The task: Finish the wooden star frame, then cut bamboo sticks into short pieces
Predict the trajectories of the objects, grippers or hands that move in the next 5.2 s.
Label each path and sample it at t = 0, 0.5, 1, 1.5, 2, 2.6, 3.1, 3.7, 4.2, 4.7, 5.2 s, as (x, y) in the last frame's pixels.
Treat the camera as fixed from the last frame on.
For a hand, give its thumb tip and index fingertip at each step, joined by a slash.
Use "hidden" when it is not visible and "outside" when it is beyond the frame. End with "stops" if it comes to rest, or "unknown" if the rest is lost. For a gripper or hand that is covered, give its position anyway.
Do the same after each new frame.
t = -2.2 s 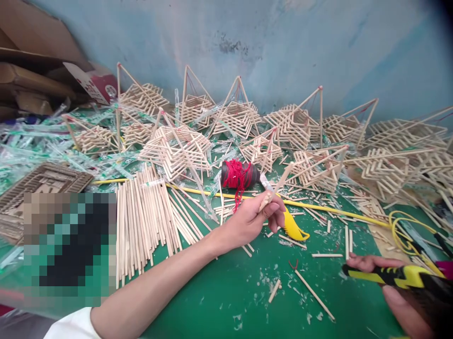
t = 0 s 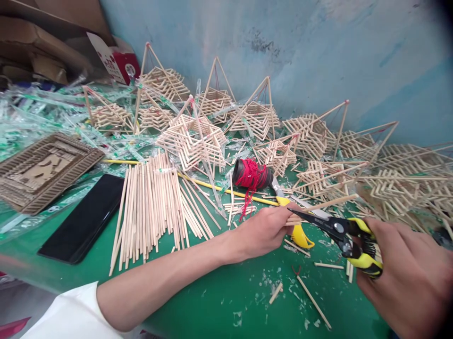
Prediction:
yellow and black shears: (347, 235) (362, 242) (379, 249) (365, 266) (367, 273) (341, 257) (325, 248) (320, 254) (311, 249) (342, 254) (385, 269)
small bundle of bamboo sticks: (296, 217) (297, 218) (309, 229) (336, 256) (361, 292) (337, 275) (324, 283) (313, 300) (265, 244) (300, 203) (280, 211)
left hand: (287, 226)/(297, 233) (288, 228)/(301, 227) (314, 237)/(329, 229) (312, 252)/(350, 243) (313, 265)/(365, 254) (291, 248)/(329, 245) (293, 267)/(310, 233) (278, 277)/(296, 244) (268, 236)/(276, 221) (340, 209)/(316, 208) (315, 216)/(296, 219)

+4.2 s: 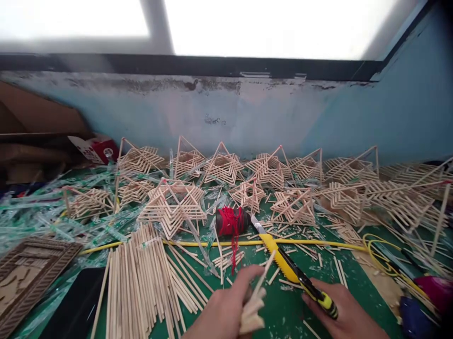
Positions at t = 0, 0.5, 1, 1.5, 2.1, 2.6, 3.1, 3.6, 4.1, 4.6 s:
yellow and black shears: (308, 285) (333, 289) (373, 287) (304, 260) (326, 283) stops
small bundle of bamboo sticks: (253, 305) (269, 251) (260, 260) (262, 261) (271, 263) (266, 262) (258, 250) (257, 250) (264, 260) (211, 232)
single short bamboo stick: hidden hidden hidden hidden hidden hidden (310, 279) (274, 313) stops
left hand: (253, 296)/(260, 271) (294, 252)/(285, 249) (285, 259)/(278, 262) (275, 251)/(274, 252) (293, 274)/(298, 285) (283, 268)/(287, 280) (276, 253)/(277, 256) (274, 255)/(281, 261) (282, 269)/(290, 279) (221, 225)/(225, 226)
right hand: (305, 295)/(302, 302) (317, 297)/(331, 316) (343, 290)/(338, 294) (311, 268)/(311, 252) (280, 266)/(273, 255) (278, 262)/(276, 263) (315, 242)/(314, 233) (279, 247)/(272, 233) (265, 258)/(262, 262) (249, 280)/(247, 296)

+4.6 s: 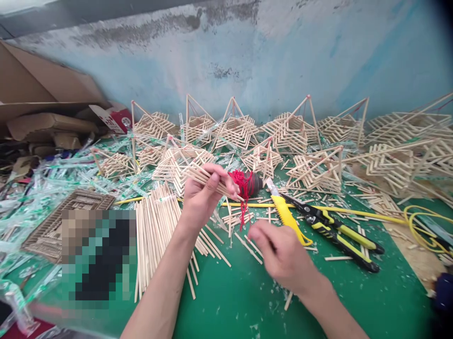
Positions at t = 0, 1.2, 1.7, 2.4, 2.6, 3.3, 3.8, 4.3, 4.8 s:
small bundle of bamboo sticks: (211, 182) (207, 188) (286, 228) (277, 227) (273, 229) (281, 223) (276, 215) (273, 207) (273, 209)
left hand: (222, 175)/(226, 177) (219, 179)/(230, 177) (286, 232)/(306, 224) (288, 235)/(307, 234) (281, 240)/(298, 249) (281, 233)/(299, 236) (279, 229)/(283, 242) (273, 222)/(278, 233) (277, 221)/(285, 227)
right hand: (252, 231)/(250, 245) (280, 218)/(275, 217) (316, 221)/(335, 211) (289, 224)/(284, 221) (273, 232)/(269, 230) (276, 227)/(272, 220) (272, 220)/(270, 220) (271, 211)/(269, 214) (323, 237)/(332, 231)

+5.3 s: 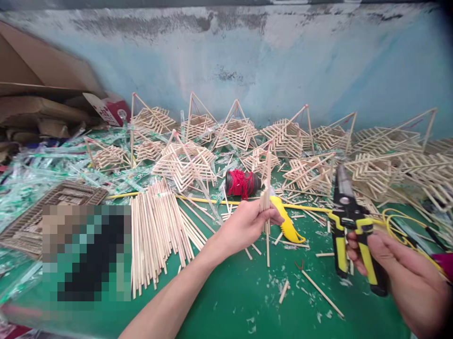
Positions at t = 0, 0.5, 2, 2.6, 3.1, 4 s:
yellow and black shears: (350, 221) (363, 211) (354, 218) (349, 221) (358, 224) (334, 227)
small bundle of bamboo sticks: (265, 202) (276, 224) (271, 207) (269, 204) (271, 205) (278, 213)
left hand: (279, 210)/(285, 223) (296, 223)/(288, 243) (276, 215)/(284, 223) (273, 213)/(282, 221) (275, 213)/(282, 220) (270, 226)/(283, 215)
right hand: (360, 235)/(349, 241) (371, 222)/(346, 235) (346, 237)/(358, 257) (333, 245)/(326, 226) (333, 238)/(329, 226) (350, 248)/(341, 217)

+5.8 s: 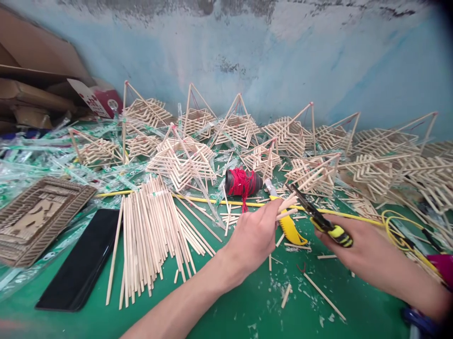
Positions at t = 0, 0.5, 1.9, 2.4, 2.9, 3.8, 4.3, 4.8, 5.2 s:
yellow and black shears: (320, 220) (319, 222) (319, 219) (315, 218) (312, 219) (321, 226) (328, 223) (335, 220) (316, 218)
small bundle of bamboo sticks: (285, 207) (301, 205) (314, 206) (308, 206) (295, 205) (307, 216) (310, 222) (263, 208) (271, 221)
left hand: (269, 221)/(283, 204) (274, 223)/(286, 213) (277, 222)/(289, 212) (274, 223)/(285, 219) (264, 228)/(277, 221) (281, 245)/(287, 231) (287, 240)/(296, 237) (285, 213)/(279, 213) (289, 220)/(292, 225)
right hand: (313, 229)/(319, 235) (307, 242)/(315, 243) (304, 234)/(315, 241) (303, 234)/(317, 239) (300, 237)/(320, 245) (307, 242)/(313, 246) unknown

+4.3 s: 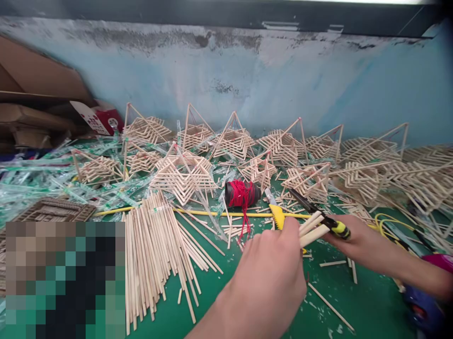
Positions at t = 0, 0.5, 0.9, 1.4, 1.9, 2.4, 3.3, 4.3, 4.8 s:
yellow and black shears: (326, 230) (333, 226) (315, 225) (315, 227) (317, 229) (317, 229) (318, 231) (321, 234) (321, 235)
small bundle of bamboo sticks: (309, 231) (264, 219) (272, 232) (242, 216) (136, 201) (212, 266) (292, 196) (268, 283) (249, 212)
left hand: (289, 250)/(297, 247) (285, 224)/(279, 223) (288, 230)/(292, 235) (262, 218)/(265, 218) (126, 169)/(148, 184) (209, 266)/(210, 269) (313, 201)/(311, 212) (259, 289)/(263, 292) (272, 217)/(265, 224)

